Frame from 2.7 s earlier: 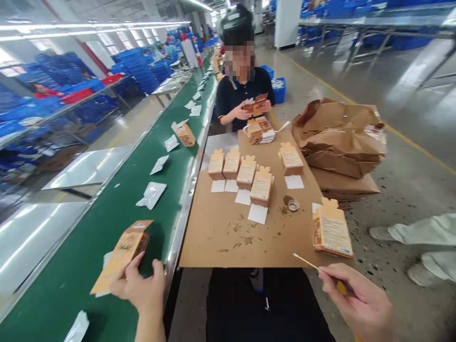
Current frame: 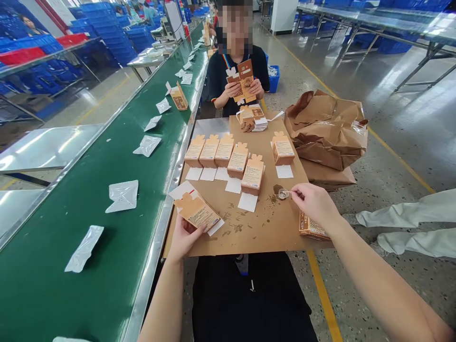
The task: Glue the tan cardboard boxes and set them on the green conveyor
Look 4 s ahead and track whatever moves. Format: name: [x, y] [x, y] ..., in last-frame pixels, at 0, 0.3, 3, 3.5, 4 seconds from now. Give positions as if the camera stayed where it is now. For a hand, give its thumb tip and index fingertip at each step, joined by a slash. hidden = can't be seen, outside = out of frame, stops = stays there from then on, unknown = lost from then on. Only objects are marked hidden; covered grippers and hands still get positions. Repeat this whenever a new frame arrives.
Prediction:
cotton glue swab: [289, 192] [246, 223] [261, 242] [274, 251] [299, 209]
tan cardboard box: [197, 210] [201, 207] [160, 155] stops
tan cardboard box: hidden hidden [182, 150] [182, 150] [161, 151]
left hand: [206, 221]/[194, 207] [210, 219]/[200, 209] [150, 216]/[100, 221] unknown
right hand: [291, 191]/[291, 199] [253, 224]/[249, 230] [272, 244]/[269, 254] [286, 252]/[282, 263] [310, 209]/[303, 217]

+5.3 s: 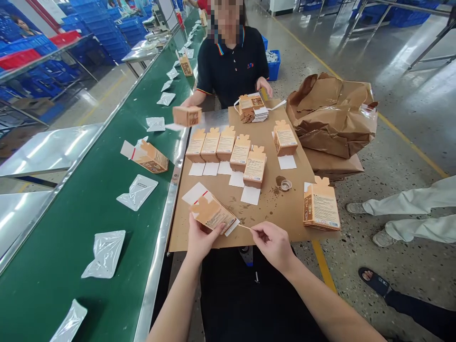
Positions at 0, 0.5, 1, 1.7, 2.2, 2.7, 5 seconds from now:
cotton glue swab: [246, 227] [262, 241] [259, 244] [276, 247] [302, 197] [290, 183] [271, 239]
tan cardboard box: [212, 213] [223, 218] [117, 251] [147, 116] stops
tan cardboard box: [255, 166] [255, 166] [255, 166] [255, 166] [254, 188] [215, 207] [142, 154]
left hand: [224, 222]/[207, 212] [231, 226]/[207, 222] [155, 240]/[109, 255] [208, 210]/[190, 205] [252, 203]/[240, 196] [226, 215]/[215, 204] unknown
right hand: [253, 229]/[250, 238] [270, 242]/[268, 252] [270, 246]/[267, 256] [290, 251]/[286, 260] [310, 198]/[305, 207] [290, 185]/[288, 193] [283, 243]/[279, 251]

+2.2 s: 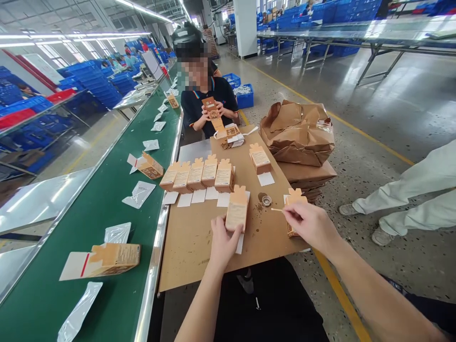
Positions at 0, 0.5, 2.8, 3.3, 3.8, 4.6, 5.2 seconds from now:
cotton glue swab: [279, 210] [270, 198] [256, 257] [259, 263] [273, 200] [281, 213] [289, 212]
tan cardboard box: [237, 209] [199, 234] [120, 200] stops
tan cardboard box: hidden [167, 150] [167, 150] [164, 169] [162, 191] [157, 263] [229, 263]
left hand: [239, 223]/[228, 218] [214, 241]/[204, 230] unknown
right hand: [285, 210]/[283, 220] [269, 200]/[269, 208] [267, 259]/[263, 268] [272, 267]/[266, 275] [279, 198]/[280, 208] [294, 212]/[291, 220] [300, 211]/[298, 217]

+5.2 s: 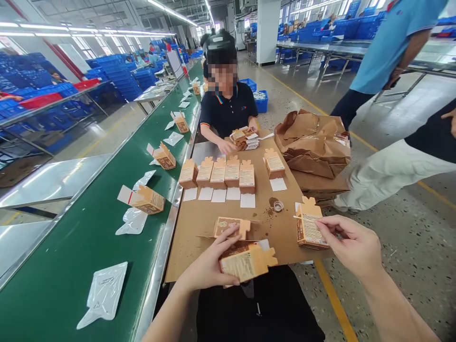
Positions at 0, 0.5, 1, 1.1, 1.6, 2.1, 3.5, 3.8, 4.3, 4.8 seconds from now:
cotton glue swab: [305, 219] [288, 205] [282, 202] [282, 205] [249, 255] [267, 262] [257, 265] [273, 260] [277, 256] [273, 260]
tan cardboard box: [246, 261] [199, 254] [217, 235] [219, 230] [222, 229] [238, 236] [96, 277] [96, 277] [100, 281] hidden
left hand: [239, 285]/[242, 235] [180, 268]/[193, 241] [231, 245]/[217, 233] [232, 238]/[216, 228] [233, 238]/[216, 227] [240, 250]/[219, 240] [139, 286]/[67, 316] [175, 244]/[166, 237] [82, 281]/[52, 296] unknown
right hand: [318, 220]/[313, 226] [293, 206]/[291, 212] [286, 202]/[286, 209] [283, 209]/[282, 214] [252, 252]/[251, 263] [275, 264]/[272, 274] [268, 265]/[267, 277] [286, 264]/[284, 271] [286, 262]/[287, 265] [280, 264]/[283, 269]

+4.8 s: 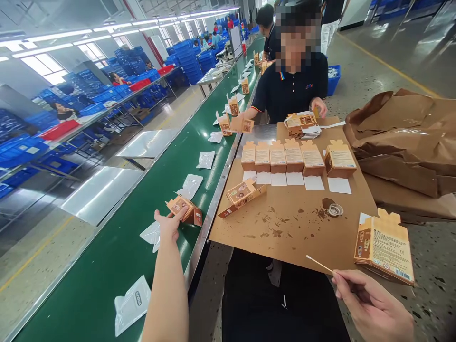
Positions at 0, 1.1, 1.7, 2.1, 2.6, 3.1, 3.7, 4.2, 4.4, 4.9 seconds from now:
cotton glue swab: [321, 264] [336, 275] [336, 277] [328, 275] [315, 265] [325, 264] [361, 262] [355, 218] [346, 209] [340, 208]
tan cardboard box: hidden [266, 231] [267, 230] [194, 239] [188, 207] [213, 169] stops
tan cardboard box: [242, 193] [242, 193] [242, 193] [242, 193] [242, 193] [251, 191] [234, 212] [244, 210] stops
right hand: [331, 273]/[331, 278] [352, 285]/[345, 294] [354, 287]/[346, 296] [343, 284]/[339, 291] [329, 275]/[327, 281] [343, 273]/[337, 281] [384, 275]/[374, 280] [370, 221]/[364, 228] [352, 209]/[350, 217] [346, 207]/[347, 217]

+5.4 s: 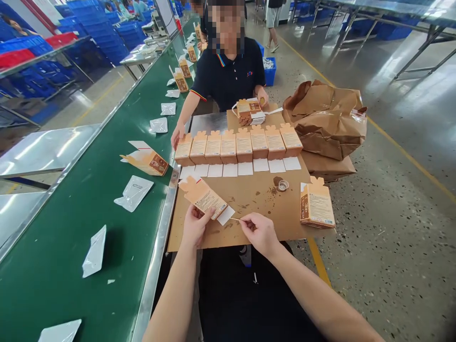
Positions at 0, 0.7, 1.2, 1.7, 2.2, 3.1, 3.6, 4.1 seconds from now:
cotton glue swab: [237, 219] [246, 227] [261, 235] [262, 238] [265, 240] [267, 243] [287, 248] [295, 187]
tan cardboard box: [204, 198] [211, 206] [213, 206] [219, 207] [214, 208] [133, 208] stops
left hand: [215, 206]/[206, 202] [223, 217]/[206, 207] [223, 217]/[204, 207] [227, 220]/[207, 207] [218, 219]/[199, 212] [150, 246]/[106, 257] [177, 153]/[167, 153] unknown
right hand: [240, 221]/[238, 227] [253, 229]/[250, 236] [268, 238]/[268, 247] [271, 240]/[269, 249] [275, 243]/[274, 252] [277, 244]/[276, 253] [297, 251]/[293, 260] [304, 189]/[303, 199]

